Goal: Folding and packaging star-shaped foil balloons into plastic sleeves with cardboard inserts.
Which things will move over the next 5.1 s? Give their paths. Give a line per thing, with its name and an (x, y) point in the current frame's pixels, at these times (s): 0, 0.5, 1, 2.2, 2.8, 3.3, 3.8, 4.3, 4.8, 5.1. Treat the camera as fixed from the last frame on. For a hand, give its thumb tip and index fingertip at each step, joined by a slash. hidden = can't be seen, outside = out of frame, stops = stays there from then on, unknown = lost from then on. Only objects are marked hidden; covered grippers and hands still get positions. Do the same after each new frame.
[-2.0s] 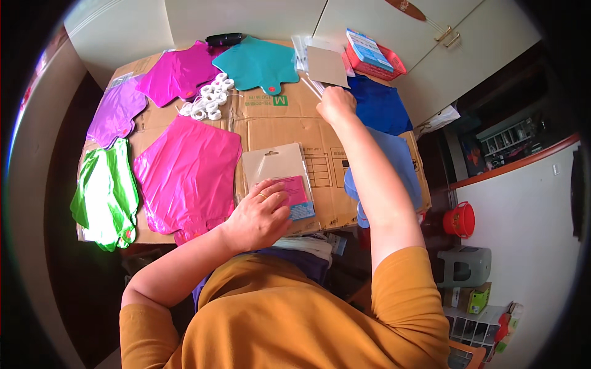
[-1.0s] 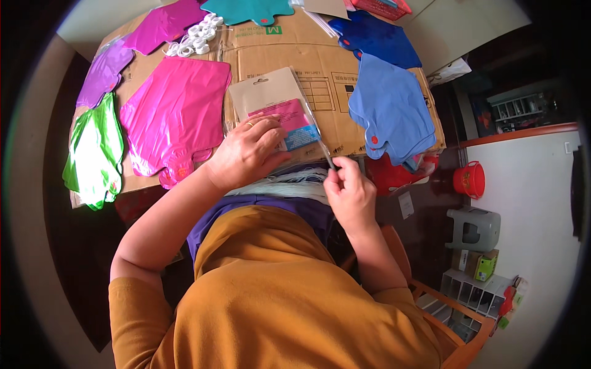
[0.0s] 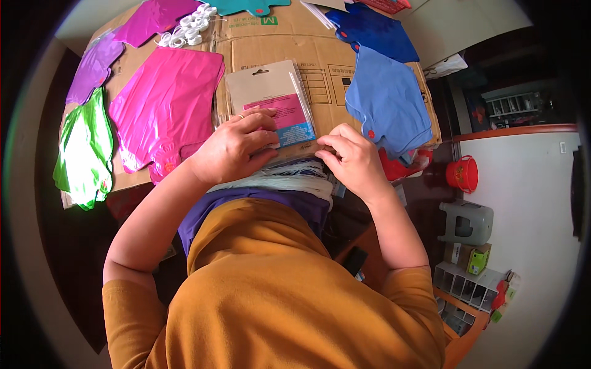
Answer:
clear balloon packet with cardboard insert: (271, 106) (271, 107) (270, 108) (267, 106) (279, 134) (450, 132) hidden hidden hidden hidden
thin white straw: (299, 99) (299, 99) (299, 99) (297, 93) (317, 119) hidden hidden hidden hidden hidden
pink foil balloon: (168, 105) (168, 105) (168, 105) (168, 105) (168, 105) (168, 105) (169, 105) (168, 97) (164, 83) outside
left hand: (270, 153)/(276, 141) (269, 153)/(275, 141) (269, 153)/(274, 142) (245, 150)/(257, 126) (263, 189)/(281, 174) (151, 146)/(150, 132) (159, 182)/(163, 162) (162, 151)/(163, 142) (168, 147)/(159, 125) (167, 145)/(144, 115)
right hand: (322, 152)/(325, 144) (314, 172)/(317, 171) (320, 152)/(324, 151) (297, 136)/(312, 138) (296, 163)/(297, 171) (445, 143)/(443, 143) (484, 126)/(484, 119) (179, 143)/(176, 136) (178, 88)/(179, 87) unknown

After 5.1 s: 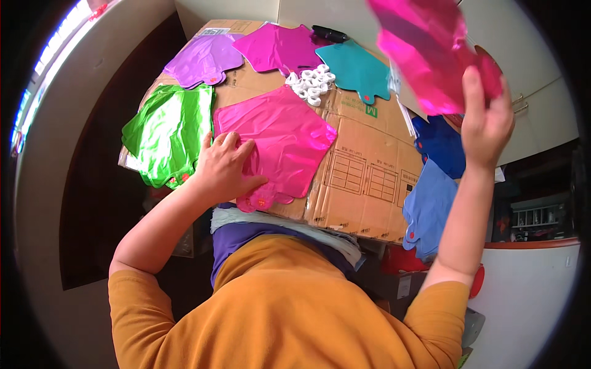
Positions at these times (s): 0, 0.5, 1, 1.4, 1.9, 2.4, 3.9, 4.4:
pink foil balloon: (429, 51) (364, 158) (361, 166) stops
green foil balloon: (169, 132) (169, 132) (169, 132) (165, 125) (164, 112) outside (207, 45) (235, 39)
lilac foil balloon: (203, 59) (203, 59) (203, 59) (203, 59) (203, 59) (203, 59) (195, 59) outside
left hand: (261, 180)/(250, 142) (191, 173)/(194, 149) (190, 190)/(194, 173) (177, 174)/(178, 174) (175, 145)/(171, 136) (180, 127)/(177, 117) (212, 75)/(205, 74) (241, 63)/(242, 58)
right hand: (471, 68)/(469, 60) (357, 228)/(364, 198) (234, 150)/(230, 144) (203, 150)/(204, 151) (184, 142)/(182, 134) outside (213, 56)/(220, 59) outside

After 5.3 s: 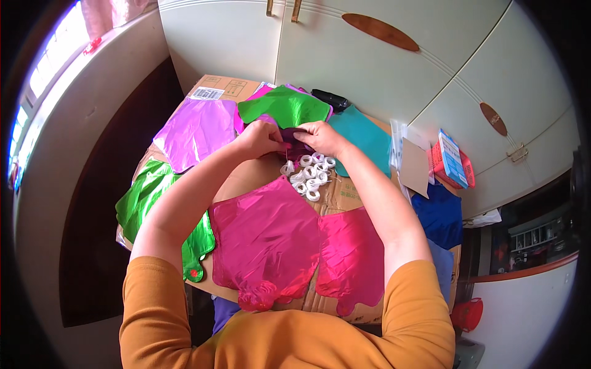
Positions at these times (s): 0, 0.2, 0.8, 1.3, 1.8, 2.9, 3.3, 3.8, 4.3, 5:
green foil balloon: (284, 106) (281, 104) (283, 102) (321, 111) (364, 124) (363, 124) (419, 160) (470, 203) (463, 189) (447, 194)
lilac foil balloon: (268, 120) (279, 100) (311, 50) (338, 13) (344, 51) (352, 130) (407, 171) (457, 220) hidden hidden
magenta foil balloon: (290, 138) (284, 131) (278, 120) (350, 43) (354, 72) (357, 130) (522, 116) hidden hidden hidden
teal foil balloon: (363, 140) (363, 140) (363, 140) (363, 140) (347, 152) (362, 150) (465, 106) hidden hidden hidden
left hand: (281, 148)/(276, 145) (277, 136)/(279, 131) (280, 153)/(282, 144) (285, 160)/(276, 134) (354, 185)/(363, 181) (360, 165)/(358, 160) (356, 171)/(350, 153) (407, 223)/(414, 221) (413, 221)/(413, 218) (416, 218)/(419, 202)
right hand: (290, 136)/(287, 135) (283, 141)/(286, 137) (289, 125)/(292, 125) (403, 31)/(399, 40) (374, 155)/(371, 148) (374, 147)/(374, 142) (509, 115)/(509, 120) (463, 230)/(464, 214) (455, 213)/(457, 215) (447, 214)/(446, 206)

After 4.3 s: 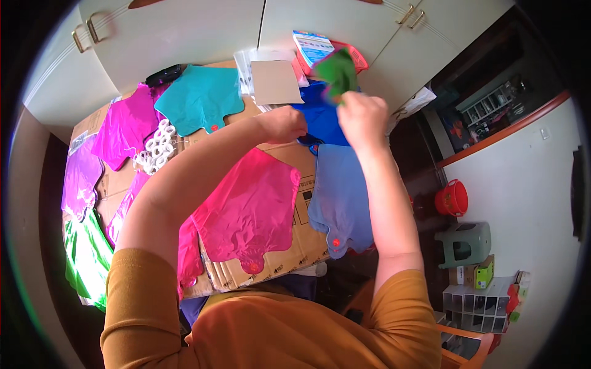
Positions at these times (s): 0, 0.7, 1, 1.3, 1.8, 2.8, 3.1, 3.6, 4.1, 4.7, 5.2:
pink foil balloon: (249, 208) (249, 208) (249, 208) (249, 208) (249, 208) (249, 208) (249, 208) (249, 208) (249, 208) (266, 306) hidden
green foil balloon: (337, 73) (333, 91) (341, 113) (349, 140) (362, 192) (381, 167) (414, 122) (478, 6) (231, 206) (231, 253) (240, 256)
teal foil balloon: hidden hidden (411, 126) (474, 136) (442, 144) (366, 165) (434, 189) (455, 106) hidden hidden hidden
dark blue foil balloon: (321, 115) (332, 121) (398, 91) (475, 94) (329, 173) (439, 114) (456, 105) (373, 142) (175, 241) (176, 292) (182, 288)
light blue foil balloon: (344, 194) (344, 194) (344, 194) (344, 194) (358, 211) (359, 189) (430, 148) (456, 64) (169, 225) (168, 277) (172, 272)
left hand: (301, 137)/(302, 133) (307, 132)/(305, 114) (310, 135)/(305, 119) (307, 122)/(317, 97) (327, 241)/(337, 238) (337, 219)/(338, 201) (341, 221)/(338, 198) (346, 230)/(345, 204) (247, 313)/(250, 308) (220, 297)/(268, 289) (261, 295)/(268, 292)
right hand: (343, 103)/(346, 104) (344, 110)/(339, 103) (426, 79)/(427, 84) (487, 94)/(489, 94) (356, 228)/(355, 219) (374, 200)/(375, 196) (470, 149)/(468, 145) (466, 34)/(467, 30) (259, 246)/(255, 242) (256, 299)/(258, 282) (276, 312)/(268, 297)

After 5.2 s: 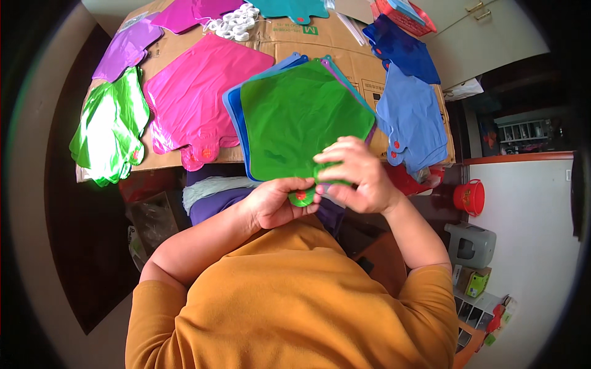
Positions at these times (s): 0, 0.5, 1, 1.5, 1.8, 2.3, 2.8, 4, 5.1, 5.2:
green foil balloon: (305, 123) (315, 124) (318, 123) (316, 121) (317, 122) (323, 123) (316, 124) (317, 122) (320, 116) (327, 118)
light blue foil balloon: (229, 103) (242, 100) (251, 90) (254, 86) hidden hidden hidden hidden hidden hidden
left hand: (310, 179)/(317, 180) (316, 195)/(331, 192) (329, 186)/(330, 188) (324, 175)/(324, 181) (328, 173)/(331, 180) (328, 167)/(332, 174) (320, 174)/(327, 177) (329, 172)/(330, 178) (338, 167)/(338, 172) (340, 167)/(339, 173)
right hand: (330, 193)/(324, 175) (353, 87)/(344, 84) (300, 49)/(324, 60) (309, 57)/(327, 65) (323, 58)/(327, 60) (317, 76)/(311, 67) (322, 64)/(312, 63) (314, 56)/(316, 63) (311, 51)/(306, 46) (313, 57)/(310, 54)

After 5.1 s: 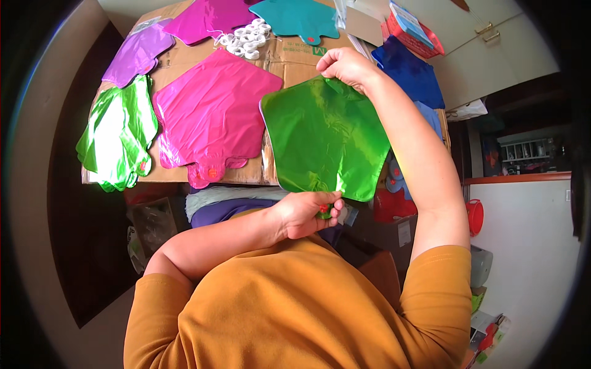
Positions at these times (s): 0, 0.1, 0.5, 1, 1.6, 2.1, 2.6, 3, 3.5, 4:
pink foil balloon: hidden hidden hidden hidden (309, 151) (325, 144) (325, 147) (322, 147) (325, 144) (326, 143)
green foil balloon: (324, 140) (331, 143) (328, 156) (335, 121) (345, 147) (352, 146) (350, 155) (348, 151) (355, 148) (350, 143)
lilac foil balloon: hidden (276, 108) (282, 106) (291, 103) hidden hidden hidden hidden hidden hidden
left hand: (339, 193)/(338, 197) (340, 192)/(339, 198) (338, 191)/(338, 194) (341, 191)/(338, 196) (340, 190)/(337, 195) (342, 190)/(336, 194) (314, 229)/(305, 224) (314, 147)/(326, 110) (316, 177)/(339, 122) (319, 178)/(339, 117)
right hand: (320, 73)/(316, 67) (322, 78)/(320, 75) (293, 130)/(274, 129) (300, 169)/(297, 165) (322, 135)/(322, 129) (340, 140)/(334, 134) (337, 142)/(333, 137) (344, 150)/(334, 138) (377, 172)/(352, 179) (367, 143)/(377, 126)

